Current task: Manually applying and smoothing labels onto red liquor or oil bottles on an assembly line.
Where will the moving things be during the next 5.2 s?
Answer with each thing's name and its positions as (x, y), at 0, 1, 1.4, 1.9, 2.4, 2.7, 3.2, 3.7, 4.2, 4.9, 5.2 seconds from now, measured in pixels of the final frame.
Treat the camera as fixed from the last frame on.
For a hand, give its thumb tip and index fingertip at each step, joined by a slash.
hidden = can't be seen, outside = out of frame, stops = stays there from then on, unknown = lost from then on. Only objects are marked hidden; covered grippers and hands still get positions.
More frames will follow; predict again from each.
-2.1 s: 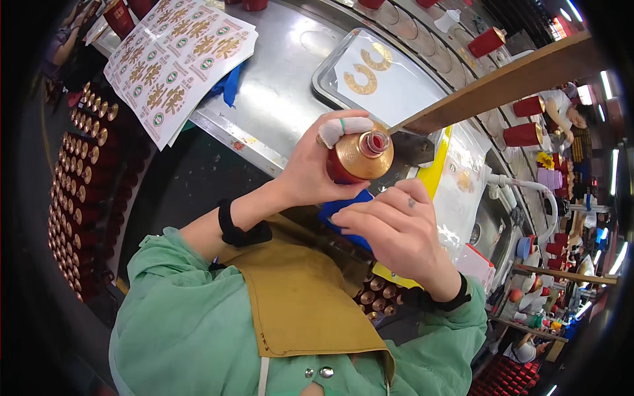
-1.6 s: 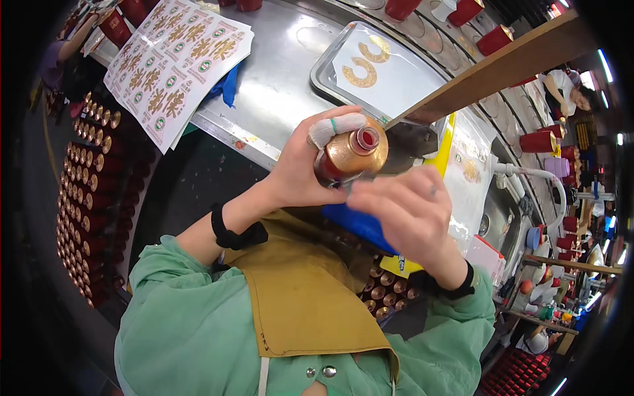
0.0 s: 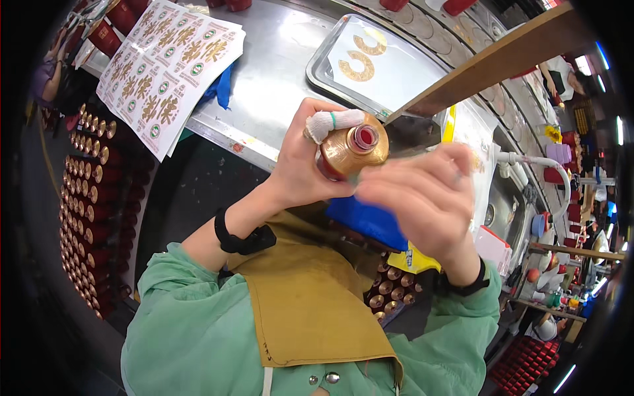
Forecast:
red bottle with gold shoulder: (350, 149) (354, 145) (352, 146) (354, 144) (354, 140) (349, 138) (349, 135) (354, 137) (351, 139) (345, 118) (399, 197)
dark green squeegee: (357, 180) (339, 214) (365, 169) (351, 184) (337, 208) (336, 203) (366, 151) (407, 132) (376, 92) (411, 187) (419, 191)
left hand: (360, 174)/(359, 119) (369, 171)/(355, 112) (369, 179)/(359, 116) (366, 171)/(358, 113) (371, 169)/(349, 109) (357, 172)/(351, 110) (366, 171)/(350, 109) (367, 167)/(349, 112) (365, 169)/(343, 110) (368, 148)/(349, 98) (413, 169)/(403, 157)
right hand: (372, 207)/(364, 195) (369, 222)/(358, 212) (385, 196)/(381, 186) (376, 208)/(369, 197) (368, 220)/(354, 210) (373, 203)/(362, 196) (385, 177)/(376, 167) (407, 110)/(405, 98) (375, 79)/(367, 71) (417, 176)/(416, 164) (399, 200)/(445, 170)

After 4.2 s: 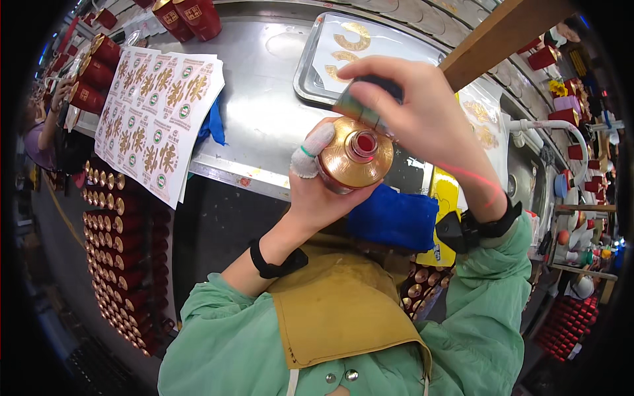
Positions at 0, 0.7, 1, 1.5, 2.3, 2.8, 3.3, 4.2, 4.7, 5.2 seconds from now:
red bottle with gold shoulder: (354, 155) (343, 135) (415, 203) (407, 181) (404, 182) (402, 183) (415, 184) stops
dark green squeegee: (369, 102) (425, 192) (435, 190) (446, 188) hidden hidden (542, 201) (495, 179) (459, 166) (453, 174)
large gold character decal: hidden hidden hidden hidden (528, 174) (524, 178) (520, 175) (418, 193) (419, 188) (416, 184)
left hand: (375, 180)/(338, 129) (373, 161)/(342, 111) (424, 173)/(412, 157) (423, 167)/(400, 143) (409, 205)/(395, 156) (412, 200)/(393, 153) (425, 195)/(399, 143) (419, 210)/(398, 152) (422, 230)/(391, 153) (422, 228)/(389, 152)
right hand: (364, 89)/(353, 81) (429, 179)/(427, 167) (414, 208)/(458, 163) (442, 176)/(439, 162) (525, 181)/(527, 193) (529, 183)/(529, 185) (535, 187)/(537, 180) (429, 167)/(428, 160) (430, 162)/(437, 139) (429, 162)/(436, 141)

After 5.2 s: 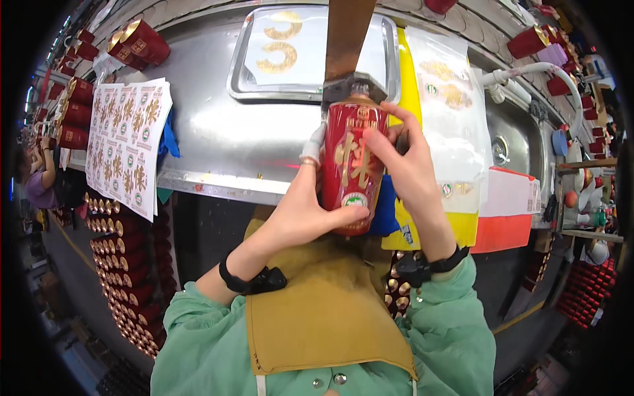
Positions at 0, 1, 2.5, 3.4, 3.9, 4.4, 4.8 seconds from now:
dark green squeegee: (401, 143) (402, 159) (401, 166) (401, 167) (401, 166) (401, 166) (404, 179)
right hand: (364, 134)/(378, 109) (361, 151)/(385, 113) (364, 152)/(386, 124) (364, 156)/(387, 124) (363, 155)/(386, 124) (364, 155)/(386, 123) (418, 155)/(414, 132)

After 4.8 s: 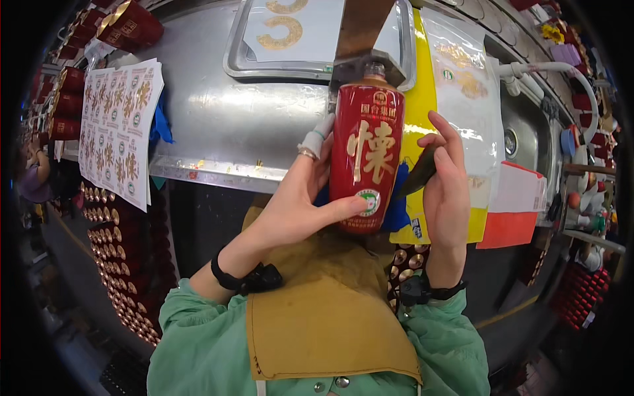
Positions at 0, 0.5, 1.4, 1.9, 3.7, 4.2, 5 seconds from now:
dark green squeegee: (420, 172) (382, 249) (372, 251) (415, 226) (408, 201) (415, 145) (443, 132)
left hand: (367, 207)/(336, 117) (368, 202)/(335, 115) (371, 201)/(334, 117) (372, 201)/(337, 118) (344, 233)/(340, 170) (369, 210)/(346, 129) (368, 191)/(395, 104)
right hand: (437, 147)/(433, 121) (385, 238)/(391, 217) (374, 239)/(380, 221) (418, 206)/(410, 192) (415, 195)/(430, 176) (416, 139)/(424, 125) (451, 128)/(459, 106)

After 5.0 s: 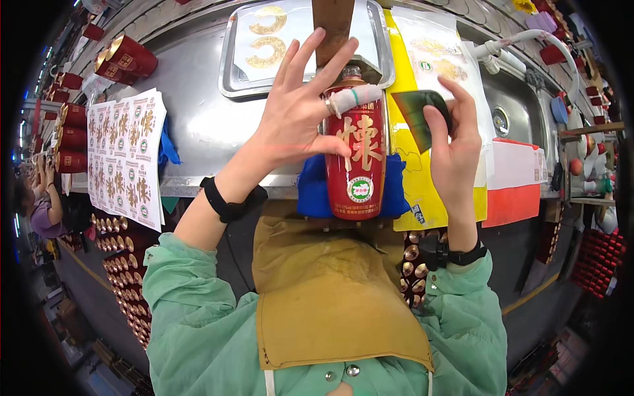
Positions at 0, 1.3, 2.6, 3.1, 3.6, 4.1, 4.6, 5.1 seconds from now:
dark green squeegee: (423, 117) hidden (352, 243) (346, 253) (345, 253) (349, 209) hidden hidden
large gold character decal: (360, 145) (356, 134) (344, 138) (367, 139) (373, 139) (373, 140) (358, 142) (345, 142)
left hand: (360, 179)/(374, 99) (354, 202)/(318, 147) (344, 198)/(316, 142) (349, 201)/(318, 146) (345, 203)/(321, 152) (358, 204)/(314, 148) (347, 208)/(311, 149) (338, 210)/(302, 146)
right hand: (430, 112)/(434, 91) (352, 163)/(345, 156) (385, 228)/(373, 233) (377, 244)/(364, 244) (374, 250)/(359, 246) (379, 224)/(365, 219) (358, 216)/(355, 217) (362, 155)/(352, 142)

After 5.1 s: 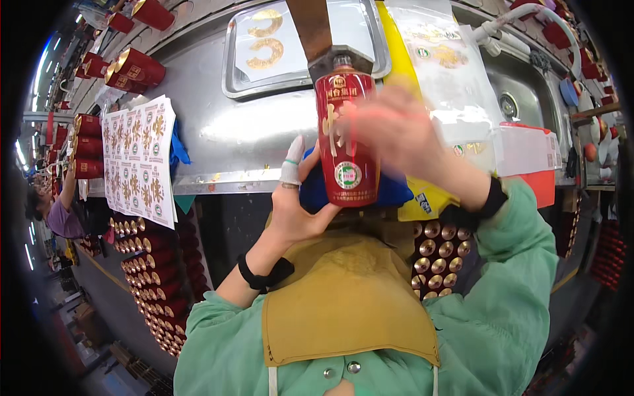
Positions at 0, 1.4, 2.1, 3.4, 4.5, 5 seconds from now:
dark green squeegee: hidden hidden (501, 137) hidden (394, 118) (397, 109)
large gold character decal: (343, 132) (357, 128) hidden hidden hidden hidden
small square gold decal: hidden hidden hidden (509, 99) (347, 113) (351, 112)
left hand: (340, 200)/(300, 138) (349, 195)/(292, 134) (351, 193)/(328, 136) (350, 194)/(338, 139) (357, 157)/(317, 109) (359, 149)/(327, 108)
right hand: (356, 142)/(343, 128) (351, 204)/(336, 201) (474, 132)/(491, 112) (511, 101)/(513, 98) (355, 114)/(360, 114) (355, 99)/(373, 98)

